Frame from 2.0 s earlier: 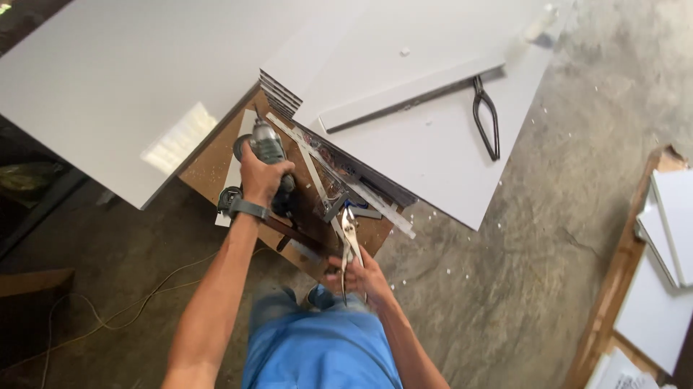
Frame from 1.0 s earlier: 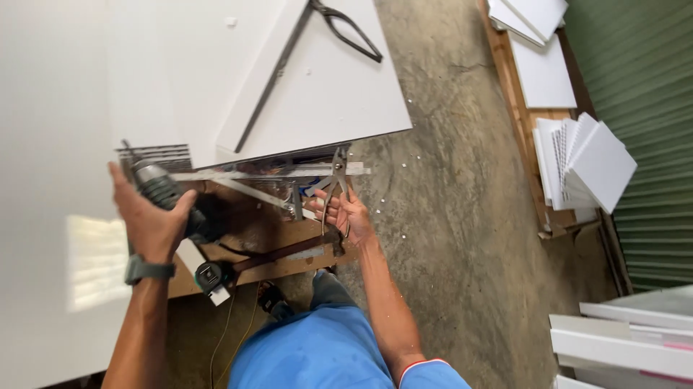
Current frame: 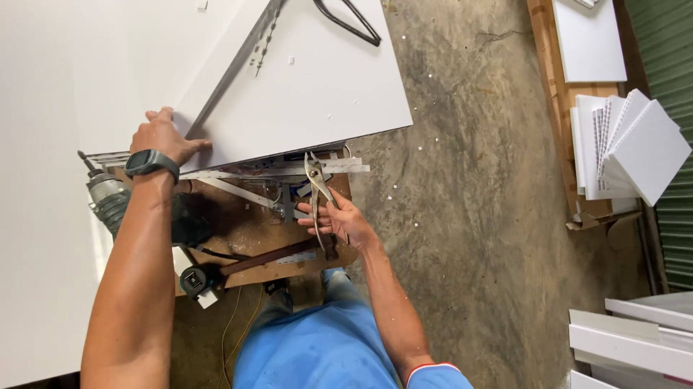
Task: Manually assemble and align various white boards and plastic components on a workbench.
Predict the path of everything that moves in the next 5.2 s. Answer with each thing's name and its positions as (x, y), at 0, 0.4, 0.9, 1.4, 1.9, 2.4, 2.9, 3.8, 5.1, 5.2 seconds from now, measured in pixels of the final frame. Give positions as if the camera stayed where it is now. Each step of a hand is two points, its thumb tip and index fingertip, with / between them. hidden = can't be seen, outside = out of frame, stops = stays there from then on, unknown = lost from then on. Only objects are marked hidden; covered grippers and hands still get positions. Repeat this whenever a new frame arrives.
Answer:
steel slip-joint pliers: (318, 188) (311, 185) (311, 186) (302, 183) (280, 200) (297, 192) (299, 189) (298, 188) (285, 193) (285, 191)
left hand: (210, 147)/(168, 117) (216, 150)/(165, 98) (219, 145)/(167, 94) (220, 145)/(165, 97) (223, 147)/(166, 97) (224, 150)/(168, 103) (223, 151)/(169, 104) (224, 151)/(168, 102) (226, 153)/(170, 105) (225, 152)/(171, 107)
right hand: (329, 202)/(319, 181) (317, 195)/(311, 174) (324, 185)/(296, 189) (310, 184)/(285, 189) (280, 214)/(271, 204) (301, 203)/(291, 188) (302, 193)/(287, 183) (299, 195)/(282, 192) (286, 201)/(274, 190) (287, 200)/(274, 192)

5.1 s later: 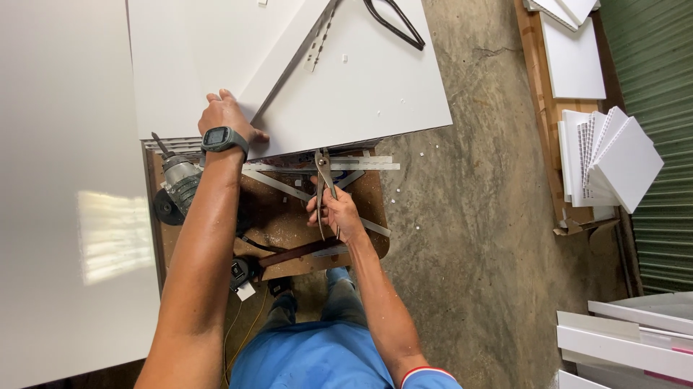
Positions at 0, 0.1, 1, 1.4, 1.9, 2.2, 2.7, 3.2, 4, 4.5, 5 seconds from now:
steel slip-joint pliers: (325, 179) (326, 178) (299, 185) (308, 184) (312, 177) (328, 175) (304, 179) (299, 195) (302, 185) (327, 171) (280, 182)
long white bar: (285, 45) (285, 45) (288, 40) (296, 37) (299, 36) (298, 38) (303, 41) (296, 38) (296, 41) (294, 41) (297, 36)
right hand: (328, 187)/(314, 177) (328, 186)/(313, 179) (293, 195)/(283, 201) (310, 193)/(296, 194) (315, 184)/(302, 191) (329, 181)/(319, 195) (295, 186)/(284, 192) (298, 204)/(287, 206) (306, 191)/(289, 192) (331, 175)/(325, 189) (271, 186)/(260, 196)

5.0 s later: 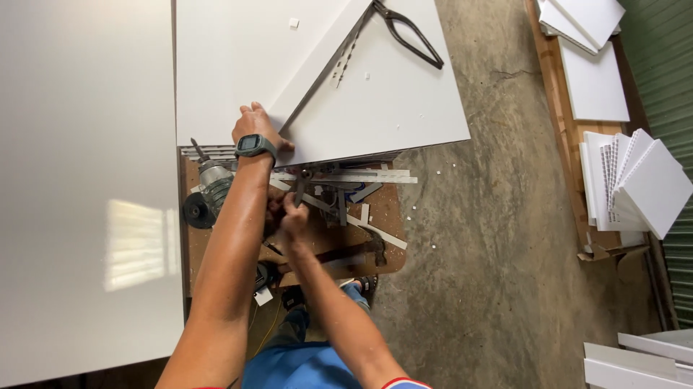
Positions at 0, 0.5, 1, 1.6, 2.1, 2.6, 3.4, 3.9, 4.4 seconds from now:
steel slip-joint pliers: (300, 189) (299, 207) (307, 199) (324, 188) (307, 193) (333, 177) (329, 188) (317, 191) (311, 190)
left hand: (294, 148)/(251, 109) (294, 147)/(251, 109) (294, 148)/(251, 103) (296, 148)/(253, 108) (296, 149)/(252, 101) (300, 148)/(257, 108) (299, 149)/(259, 109) (297, 145)/(239, 117) (295, 144)/(246, 136)
right hand: (291, 192)/(280, 201) (300, 221)/(294, 231) (312, 207)/(295, 208) (324, 194)/(314, 207) (305, 199)/(294, 212) (337, 186)/(331, 192) (326, 198)/(316, 198) (315, 198)/(305, 197) (310, 200)/(301, 198)

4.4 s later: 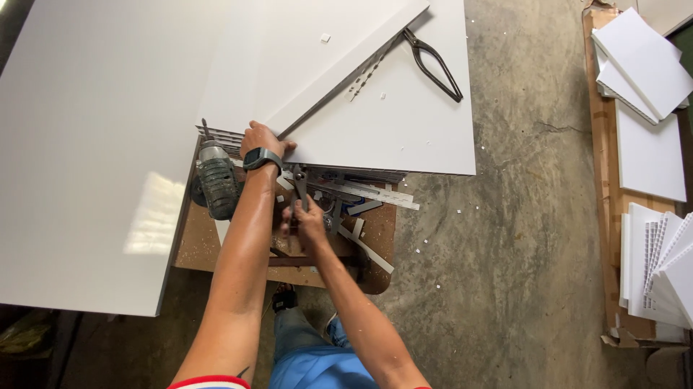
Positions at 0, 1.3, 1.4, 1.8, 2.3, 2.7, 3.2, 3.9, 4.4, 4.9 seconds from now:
steel slip-joint pliers: (301, 191) (434, 214) (451, 198) (393, 236) (303, 202) (302, 196) (303, 195) (282, 195) (344, 220) (389, 137)
left hand: (296, 145)/(253, 130) (283, 143)/(243, 137) (285, 144)/(245, 139) (290, 148)/(251, 140) (289, 146)/(262, 137) (291, 149)/(270, 143) (293, 149)/(276, 144) (293, 152)/(269, 144) (292, 148)/(267, 138) (279, 149)/(273, 111)
right hand: (297, 200)/(290, 197) (416, 218)/(413, 217) (439, 201)/(434, 201) (390, 250)/(381, 242) (306, 212)/(295, 212) (301, 199)/(288, 199) (298, 202)/(288, 206) (283, 201)/(273, 209) (329, 225)/(317, 227) (385, 156)/(401, 135)

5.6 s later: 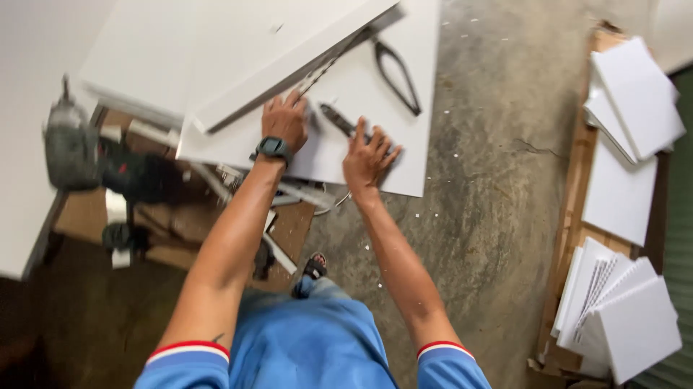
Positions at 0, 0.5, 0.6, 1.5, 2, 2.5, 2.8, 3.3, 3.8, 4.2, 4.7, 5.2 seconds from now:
steel slip-joint pliers: (346, 126) (339, 141) stops
notched white plastic strip: (276, 185) (276, 185) (286, 199) (261, 223) (242, 236) (243, 226) stops
notched white plastic strip: (264, 192) (264, 192) (264, 192) (264, 192) (264, 192) (263, 203) (216, 221) (256, 216) (279, 215) (295, 218) (303, 203) (302, 197)
left hand: (297, 122)/(299, 101) (222, 284)/(214, 271) (227, 284)/(215, 273) (237, 202)/(243, 201) (239, 215)/(238, 219) (243, 215)/(244, 217) (241, 211)/(238, 214) (194, 199)/(217, 189) (216, 193)/(187, 179) (212, 199)/(198, 191) (213, 193)/(196, 188) (212, 189)/(197, 187)
right hand: (350, 140)/(361, 119) (335, 213)/(350, 203) (338, 207)/(351, 205) (346, 250)/(341, 261) (343, 230)/(345, 228) (343, 221)/(335, 222) (328, 254)/(323, 244) (371, 247)/(358, 238) (397, 229)/(391, 220) (408, 229)/(412, 220) (395, 208)/(404, 202) (395, 200)/(404, 193)

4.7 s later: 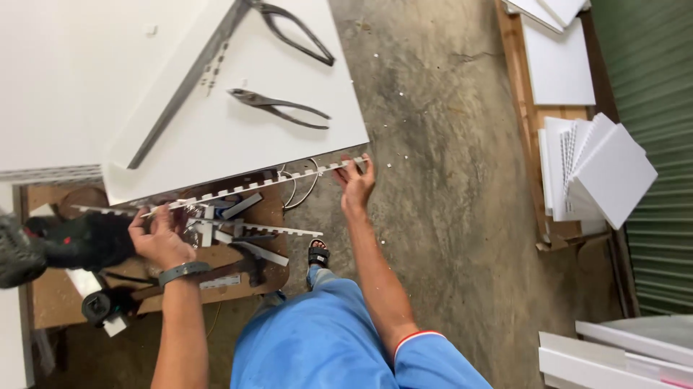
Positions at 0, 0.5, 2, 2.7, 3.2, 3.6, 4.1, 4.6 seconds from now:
notched white plastic strip: (258, 185) (253, 180) (249, 180) (251, 180) (250, 181) (251, 176) (261, 171) (341, 234)
left hand: (164, 207)/(145, 207) (162, 203)/(145, 206) (205, 189)/(130, 207) (256, 181)/(226, 156) (230, 187)/(191, 161) (213, 186)/(188, 156) (196, 182)/(179, 156) (307, 171)/(259, 145)
right hand: (354, 161)/(361, 153) (350, 153)/(358, 144) (349, 153)/(364, 142) (349, 153)/(360, 143) (353, 153)/(363, 143) (357, 147)/(367, 139) (365, 155)/(360, 151) (460, 236)/(459, 228)

